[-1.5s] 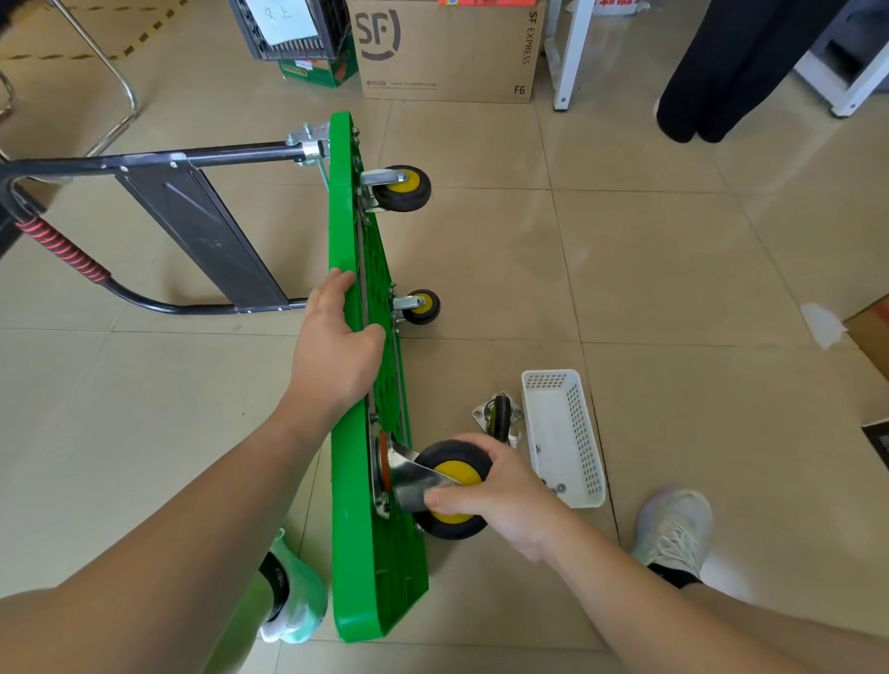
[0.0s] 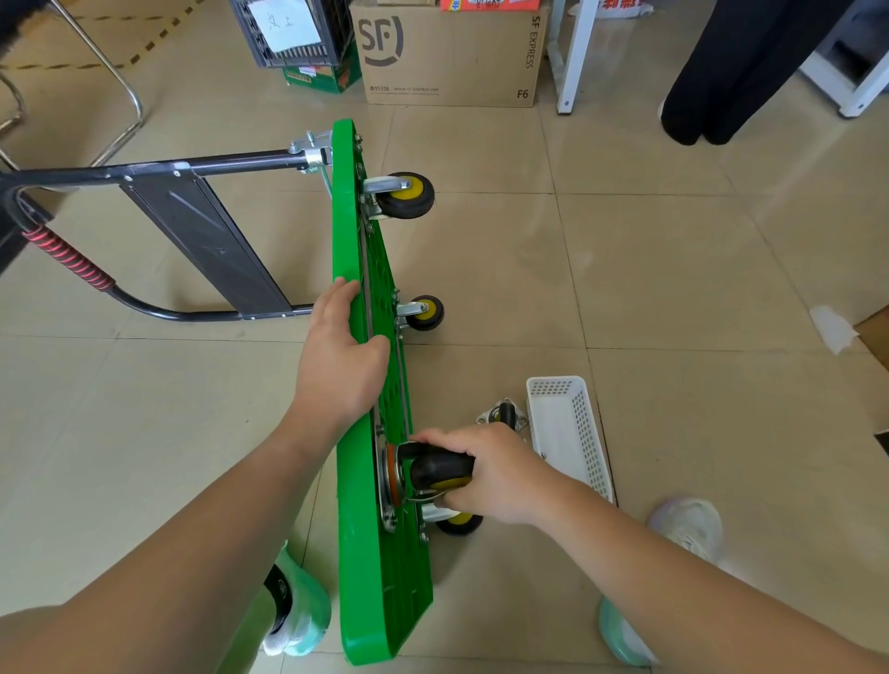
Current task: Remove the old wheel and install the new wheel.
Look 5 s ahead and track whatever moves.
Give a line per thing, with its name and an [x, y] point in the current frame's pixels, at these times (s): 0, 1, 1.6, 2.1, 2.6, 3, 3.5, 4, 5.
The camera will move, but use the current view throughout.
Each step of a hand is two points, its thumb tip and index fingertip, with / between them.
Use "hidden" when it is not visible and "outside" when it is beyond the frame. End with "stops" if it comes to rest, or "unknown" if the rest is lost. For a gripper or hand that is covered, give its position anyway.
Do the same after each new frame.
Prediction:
small silver hex nut: hidden hidden hidden [547, 455] [541, 450] [540, 424] [442, 403] [397, 429] [392, 427]
right hand: [441, 498]/[409, 437] [438, 508]/[421, 431] [533, 439]/[522, 429] [558, 467]/[549, 453] [555, 456]/[540, 462] [534, 420]/[528, 424] [438, 417]/[439, 391] [392, 441]/[388, 412] [378, 445]/[383, 409]

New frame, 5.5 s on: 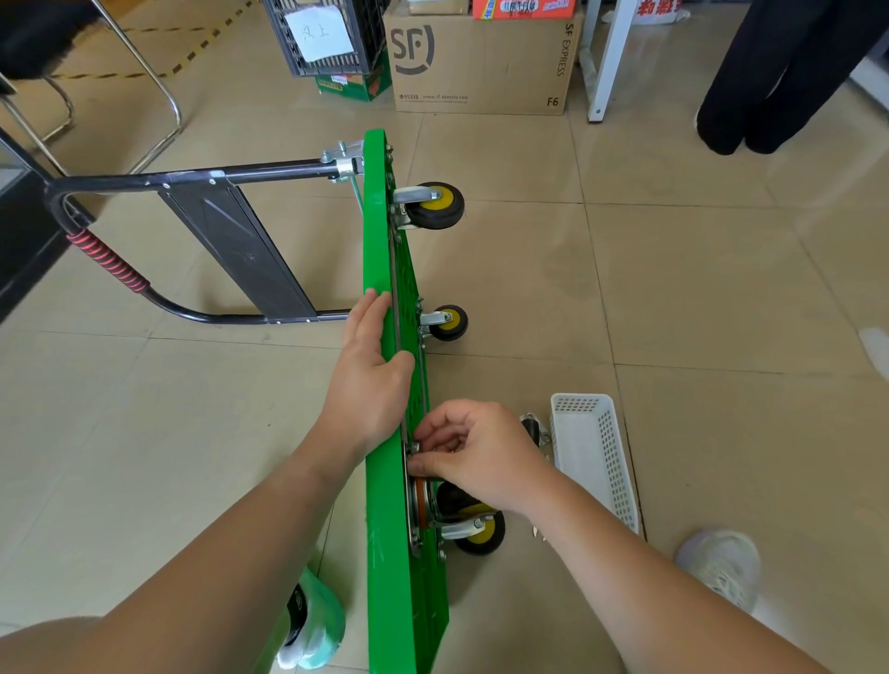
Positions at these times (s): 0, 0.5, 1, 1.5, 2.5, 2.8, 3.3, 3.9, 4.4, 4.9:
right hand: [402, 464]/[410, 438] [409, 433]/[415, 467] [415, 421]/[438, 470] [422, 437]/[411, 440] [409, 451]/[414, 450] [407, 448]/[413, 456] [409, 446]/[435, 458] [420, 448]/[415, 440] [553, 467]/[546, 463] [580, 523]/[572, 510]

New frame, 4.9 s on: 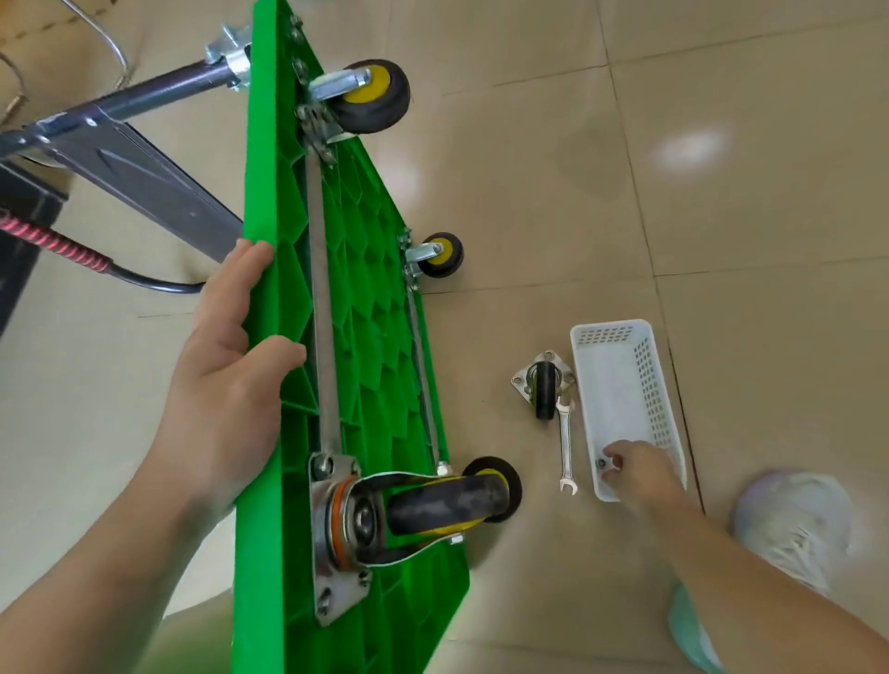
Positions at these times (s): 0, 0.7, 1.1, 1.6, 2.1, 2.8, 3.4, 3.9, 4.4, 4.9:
small silver hex nut: [613, 463] [611, 449] [580, 422] [423, 519] [336, 621] [333, 604] [331, 606] [327, 608] [331, 596] [330, 603]
left hand: [290, 351]/[266, 244] [292, 347]/[267, 246] [297, 329]/[268, 240] [287, 323]/[255, 235] stops
right hand: [613, 478]/[603, 462] [611, 453]/[610, 457] [569, 430]/[568, 418] [420, 537]/[411, 502] [343, 627]/[327, 611] [328, 605]/[332, 590] [332, 624]/[330, 588] [330, 615]/[321, 588] [338, 584]/[351, 606] [324, 614]/[337, 628]

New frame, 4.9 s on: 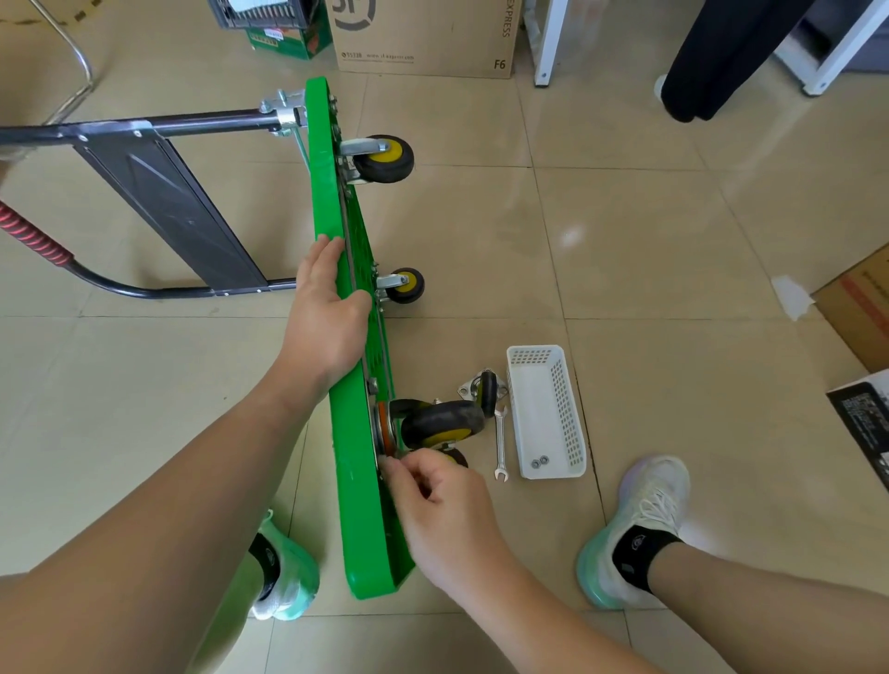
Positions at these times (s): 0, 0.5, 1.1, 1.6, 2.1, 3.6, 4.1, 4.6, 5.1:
right hand: [384, 461]/[382, 484] [380, 465]/[372, 450] [388, 461]/[370, 503] [392, 448]/[379, 476] [383, 454]/[371, 459] [371, 449]/[364, 478] [432, 462]/[431, 454] [537, 462]/[537, 451] [538, 464]/[529, 449]

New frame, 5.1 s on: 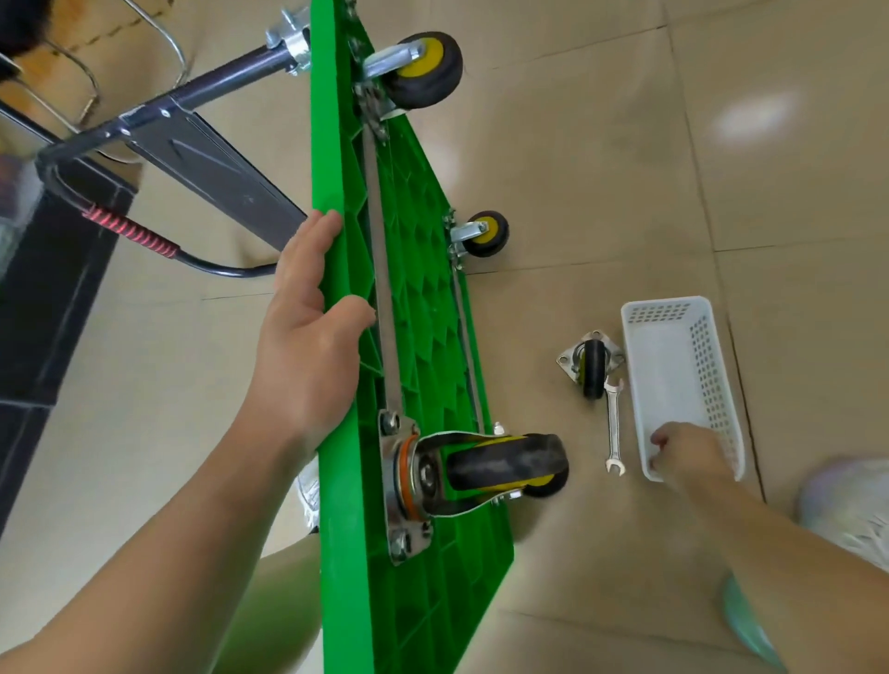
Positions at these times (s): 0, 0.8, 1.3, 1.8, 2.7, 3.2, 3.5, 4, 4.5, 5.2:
small silver hex nut: hidden [675, 426] [573, 504] [488, 609] [414, 569] [419, 553] [422, 559] [417, 562] [416, 567] [411, 560]
right hand: [669, 461]/[656, 439] [663, 425]/[670, 426] [576, 487]/[560, 462] [487, 598]/[485, 550] [427, 531]/[423, 516] [428, 521]/[428, 519] [441, 532]/[436, 517] [436, 526]/[426, 514] [436, 525]/[422, 520] [430, 525]/[422, 523]

